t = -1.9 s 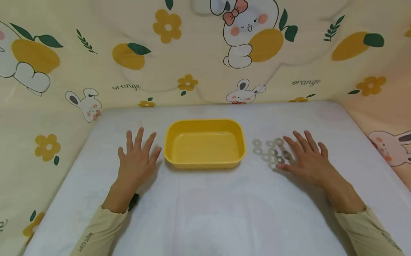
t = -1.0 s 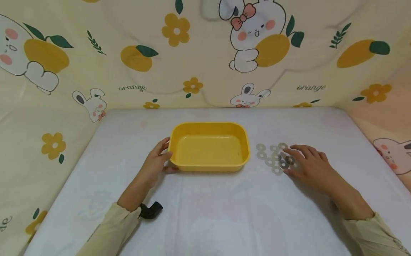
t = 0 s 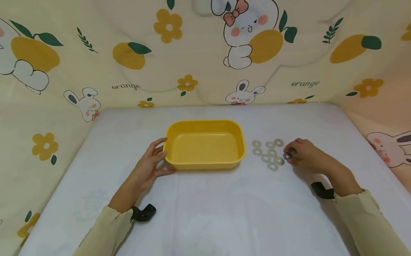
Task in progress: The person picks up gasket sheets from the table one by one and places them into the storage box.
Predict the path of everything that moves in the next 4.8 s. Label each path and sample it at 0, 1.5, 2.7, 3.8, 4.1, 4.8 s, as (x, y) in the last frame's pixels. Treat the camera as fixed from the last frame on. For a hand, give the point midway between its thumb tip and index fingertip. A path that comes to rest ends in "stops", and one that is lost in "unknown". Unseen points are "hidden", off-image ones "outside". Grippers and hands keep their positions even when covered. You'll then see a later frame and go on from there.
silver metal washer: (288, 156) (290, 157) (282, 150) (260, 136) (255, 136) (239, 141)
right hand: (289, 158) (291, 159) (285, 152) (261, 139) (256, 139) (242, 144)

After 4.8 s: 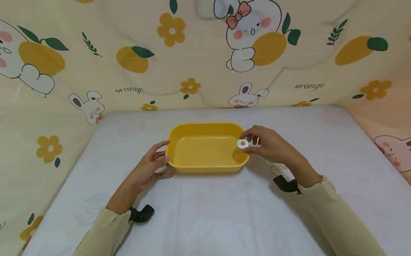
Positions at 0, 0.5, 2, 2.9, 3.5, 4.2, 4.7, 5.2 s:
silver metal washer: (242, 144) (236, 144) (234, 152) stops
right hand: (245, 147) (238, 147) (260, 134) (286, 143) (287, 147) stops

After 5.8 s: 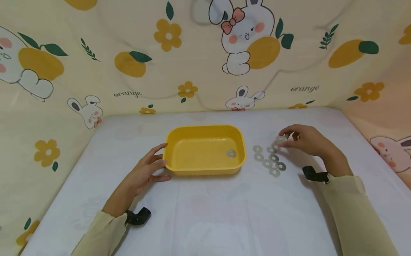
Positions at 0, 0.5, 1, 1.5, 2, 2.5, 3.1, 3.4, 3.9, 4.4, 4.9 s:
silver metal washer: (281, 140) (279, 136) (274, 136) (271, 135) (263, 132) (239, 133) (225, 136) (222, 138) (219, 152) stops
right hand: (283, 141) (281, 138) (277, 138) (273, 137) (265, 134) (242, 136) (228, 139) (225, 142) (227, 139) (241, 137) (270, 146)

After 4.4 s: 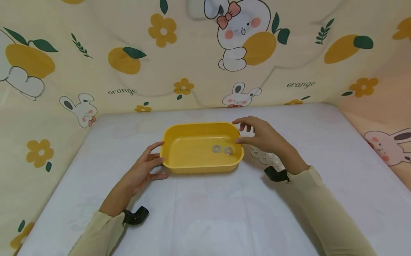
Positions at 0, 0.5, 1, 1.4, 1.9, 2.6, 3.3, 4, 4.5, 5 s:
silver metal washer: (268, 146) (268, 146) (268, 145) (272, 145) (274, 146) (275, 147) (275, 144) (275, 137) (274, 135) (272, 134)
right hand: (238, 134) (267, 143) (271, 146) (276, 147) (275, 147) (276, 149) (278, 146) (277, 140) stops

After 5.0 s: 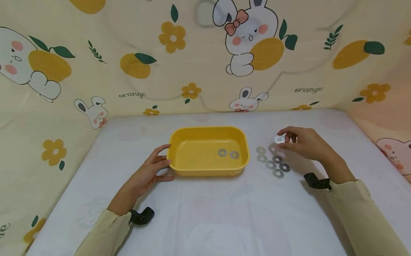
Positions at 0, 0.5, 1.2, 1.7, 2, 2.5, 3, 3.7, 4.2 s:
silver metal washer: (279, 139) (264, 134) (239, 135) (230, 137) (229, 147) stops
right hand: (282, 142) (267, 138) (242, 139) (232, 139) (232, 139) (243, 144) (261, 142) (280, 155) (277, 156)

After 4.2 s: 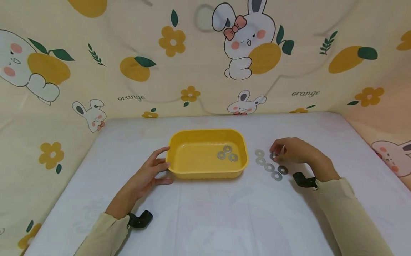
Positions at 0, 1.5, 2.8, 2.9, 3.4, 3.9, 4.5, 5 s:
silver metal washer: (274, 156) (276, 154) (274, 154) (274, 154) (274, 154) (274, 154) (272, 146) (270, 142)
right hand: (275, 158) (277, 157) (275, 156) (275, 156) (276, 156) (276, 156) (275, 149) (273, 145)

